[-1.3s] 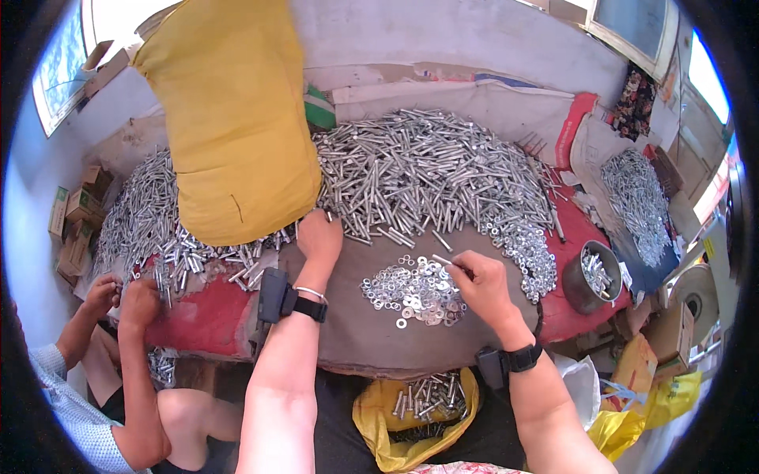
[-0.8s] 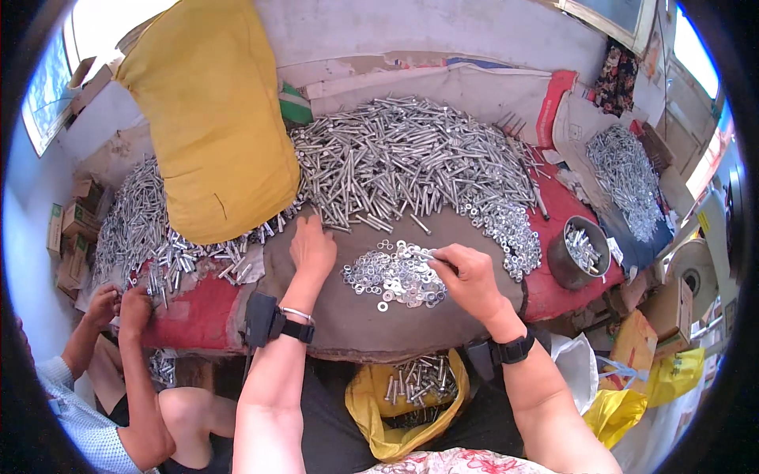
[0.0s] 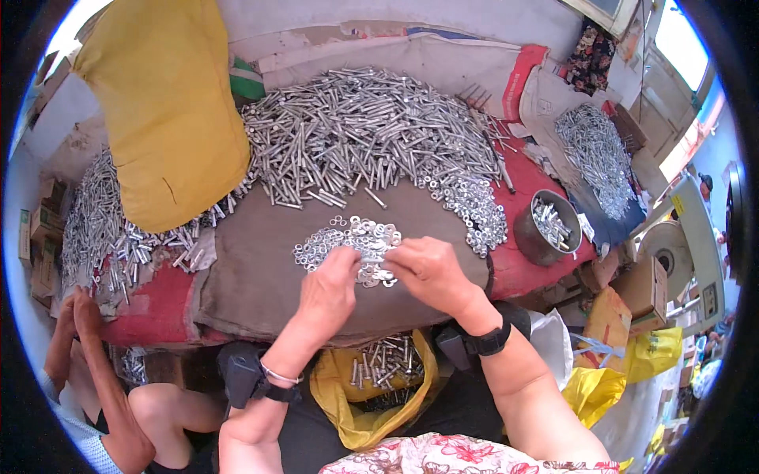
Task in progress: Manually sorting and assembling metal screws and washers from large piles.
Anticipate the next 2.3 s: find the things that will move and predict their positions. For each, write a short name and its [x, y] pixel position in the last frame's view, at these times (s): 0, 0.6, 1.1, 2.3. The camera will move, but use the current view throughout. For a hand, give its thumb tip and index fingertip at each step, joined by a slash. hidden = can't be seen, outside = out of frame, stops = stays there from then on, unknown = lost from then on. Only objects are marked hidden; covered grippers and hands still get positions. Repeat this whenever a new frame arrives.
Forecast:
silver metal bolt: [376, 260] [384, 279] [370, 285] [348, 284]
silver metal sleeve: [358, 262] [372, 280] [360, 284] hidden
left hand: [353, 267]/[353, 260] [377, 283]/[373, 272] [354, 268]/[360, 277] [352, 264]/[354, 272]
right hand: [389, 266]/[393, 259] [392, 287]/[393, 277] [408, 247]/[405, 239] [364, 257]/[350, 246]

